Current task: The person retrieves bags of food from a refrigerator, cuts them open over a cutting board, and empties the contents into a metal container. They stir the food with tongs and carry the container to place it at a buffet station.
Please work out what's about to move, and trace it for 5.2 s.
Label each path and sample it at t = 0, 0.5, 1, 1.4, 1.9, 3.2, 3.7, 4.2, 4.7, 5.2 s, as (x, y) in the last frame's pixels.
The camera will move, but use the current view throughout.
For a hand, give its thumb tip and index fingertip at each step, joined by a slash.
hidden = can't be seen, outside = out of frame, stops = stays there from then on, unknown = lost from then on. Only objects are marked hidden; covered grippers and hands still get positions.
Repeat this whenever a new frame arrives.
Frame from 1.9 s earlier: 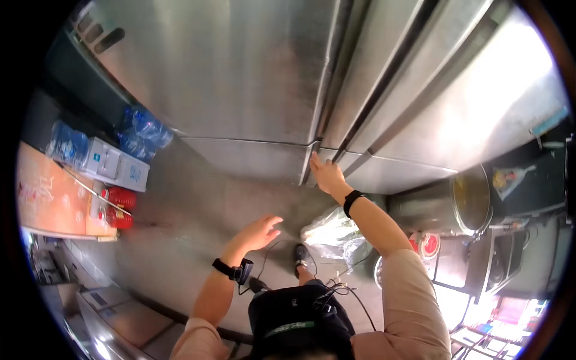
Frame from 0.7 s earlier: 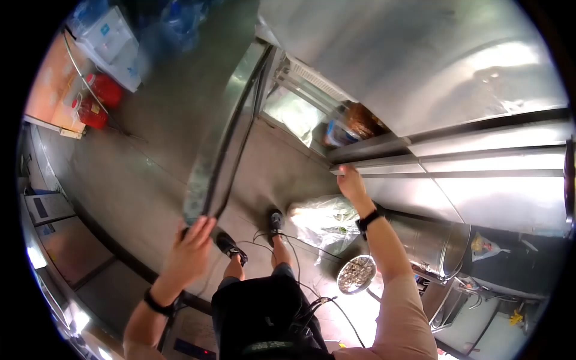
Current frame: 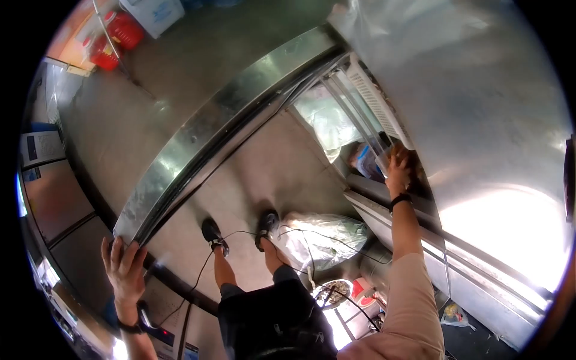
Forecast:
stainless steel refrigerator door: (236, 130) (232, 130) (234, 156) (227, 171) (197, 172) (184, 177) (77, 327) hidden hidden hidden
clear bag of orange shredded food: hidden hidden hidden hidden hidden (358, 172) (263, 328) hidden hidden hidden
clear bag of orange shredded food: hidden hidden hidden hidden hidden (374, 166) (282, 284) outside hidden outside
left hand: (134, 258)/(139, 249) (139, 267)/(145, 256) (148, 285)/(155, 272) (155, 291)/(161, 278) (154, 290)/(158, 278) (145, 286)/(152, 279) (149, 311)/(146, 300) unknown
right hand: (389, 174)/(396, 150) (393, 162)/(393, 153) (415, 161)/(413, 158) (412, 162)/(411, 160) (391, 171)/(395, 169) (342, 158)/(339, 147) (291, 347)/(293, 344) unknown

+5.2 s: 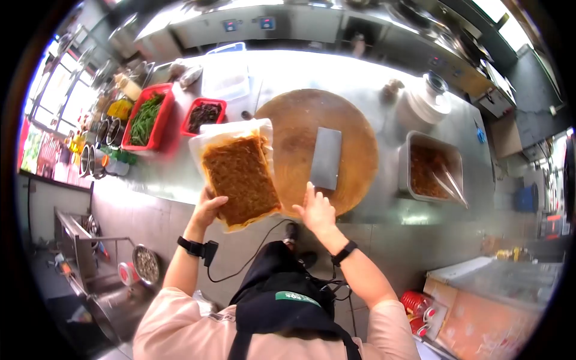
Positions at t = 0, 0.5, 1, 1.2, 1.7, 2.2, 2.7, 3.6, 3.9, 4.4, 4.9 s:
clear bag of orange shredded food: (239, 178) (295, 156) (329, 167) (341, 172) (346, 177) (346, 173) (338, 167) stops
clear bag of orange shredded food: (230, 166) (298, 150) (271, 152) stops
cleaver with wooden handle: (326, 164) (376, 155) (391, 151) (394, 151) (384, 161) (387, 152) (380, 150) (368, 142) (387, 160) (372, 120) (360, 127)
left hand: (227, 199)/(228, 177) (280, 153)/(276, 129) (339, 188)/(327, 148) (357, 188)/(344, 152) (365, 192)/(351, 156) (359, 186)/(355, 156) (357, 185)/(351, 158) (355, 174)/(344, 150) (353, 173)/(344, 150) (365, 172)/(360, 152) (360, 183)/(357, 161)
right hand: (300, 207)/(312, 183) (381, 197)/(384, 181) (406, 183)/(405, 170) (413, 182)/(412, 166) (411, 184)/(403, 162) (410, 175)/(403, 154) (408, 168)/(400, 149) (391, 143)/(378, 131) (414, 160)/(400, 151) (395, 147)/(383, 134) (368, 167)/(371, 159)

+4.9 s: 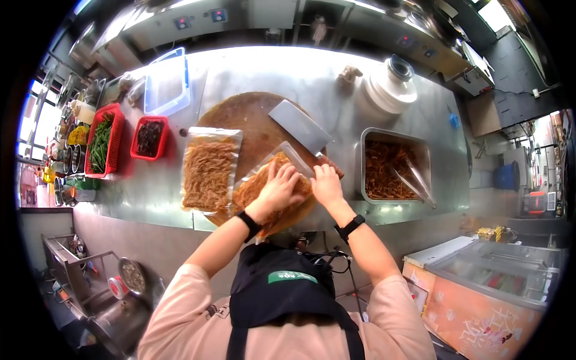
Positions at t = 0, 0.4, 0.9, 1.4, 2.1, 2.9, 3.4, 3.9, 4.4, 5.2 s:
clear bag of orange shredded food: (275, 189) (271, 193) (281, 203) (279, 212) (274, 217) (267, 208) (264, 195) (366, 211) (436, 201) (459, 169)
left hand: (302, 199)/(297, 176) (293, 216)/(286, 180) (288, 215)/(266, 202) (286, 226)/(278, 224) (254, 222)/(248, 228) (237, 211)/(230, 223) (255, 203)/(249, 213) (341, 213)/(342, 185) (440, 209)/(433, 197) (459, 153)/(451, 156)
right hand: (311, 179)/(315, 170) (302, 183)/(306, 179) (285, 209)/(280, 207) (287, 222)/(294, 227) (318, 205)/(319, 209) (320, 171)/(320, 179) (285, 239)/(286, 197) (368, 226)/(369, 210) (441, 190)/(430, 188) (480, 165)/(478, 164)

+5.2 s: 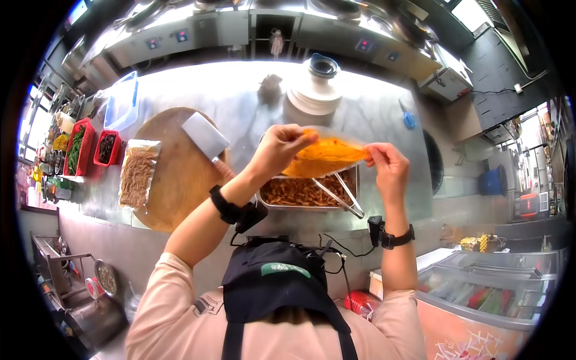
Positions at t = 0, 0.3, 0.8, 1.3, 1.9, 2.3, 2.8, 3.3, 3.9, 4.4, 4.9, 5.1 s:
clear bag of orange shredded food: (326, 156) (322, 154) (372, 139) (465, 149) hidden hidden hidden hidden hidden hidden hidden hidden
clear bag of orange shredded food: (139, 174) (139, 174) (139, 174) (139, 174) (139, 174) (136, 172) (157, 194) (160, 199) (158, 198) (160, 196) (167, 196) (159, 197)
cleaver with wooden handle: (208, 139) (208, 139) (208, 139) (208, 139) (208, 139) (208, 139) (206, 137) (155, 175) (152, 169) (198, 192) (194, 142) (195, 145)
left hand: (313, 133)/(313, 141) (305, 137)/(298, 142) (291, 119)/(294, 116) (222, 208)/(223, 207) (172, 213)/(163, 211) (141, 199)/(139, 195) (161, 232)/(153, 226) (161, 210)/(146, 180) (158, 207)/(143, 178) (158, 203)/(144, 178) (146, 195)/(136, 187) (140, 195)/(136, 193)
right hand: (372, 148)/(369, 147) (369, 139)/(367, 138) (434, 149)/(430, 147) (481, 164)/(481, 163) (432, 158)/(431, 153) (261, 192)/(259, 181) (211, 172)/(205, 154) (153, 201)/(143, 182) (140, 184)/(134, 171) (179, 207)/(179, 190) (188, 175)/(179, 164) (170, 172)/(170, 158)

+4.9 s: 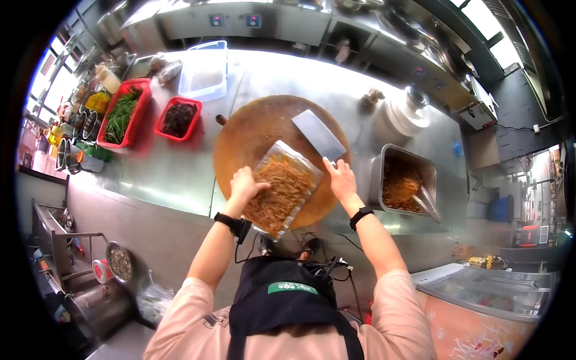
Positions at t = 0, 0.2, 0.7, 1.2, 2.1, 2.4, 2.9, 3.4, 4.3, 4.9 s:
clear bag of orange shredded food: (281, 189) (278, 190) (298, 215) (343, 239) (408, 226) (448, 219) (463, 181) (471, 177) (466, 172) (458, 170)
left hand: (267, 186)/(249, 175) (271, 187)/(261, 183) (281, 229)/(288, 215) (330, 251)/(341, 242) (411, 226)/(415, 219) (444, 223)/(472, 215) (473, 177)/(472, 176) (486, 179)/(485, 168) (483, 160)/(479, 159) (472, 153)/(469, 154)
right hand: (335, 173)/(325, 159) (315, 166)/(318, 152) (308, 206)/(314, 210) (373, 214)/(380, 217) (429, 244)/(428, 229) (473, 226)/(468, 221) (498, 194)/(480, 181) (492, 174)/(491, 171) (486, 165)/(483, 165) (484, 163)/(482, 166)

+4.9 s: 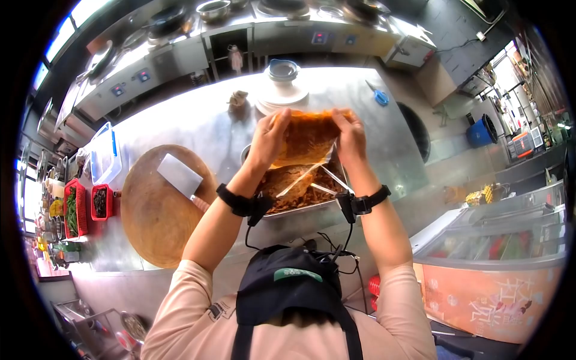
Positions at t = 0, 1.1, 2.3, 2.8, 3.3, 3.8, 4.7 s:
clear bag of orange shredded food: (306, 139) (303, 139) (305, 135) (292, 135) (290, 140) (289, 133) (303, 132)
left hand: (285, 111)/(295, 113) (285, 114)/(295, 113) (272, 111)/(282, 106) (253, 117)/(264, 111) (250, 120)/(262, 115) (252, 117)/(263, 110) (295, 139)/(297, 135)
right hand: (335, 109)/(333, 116) (341, 111)/(339, 113) (351, 111)/(350, 110) (333, 106)/(324, 102) (325, 105)/(332, 111) (326, 122)/(326, 105) (319, 127)/(322, 114)

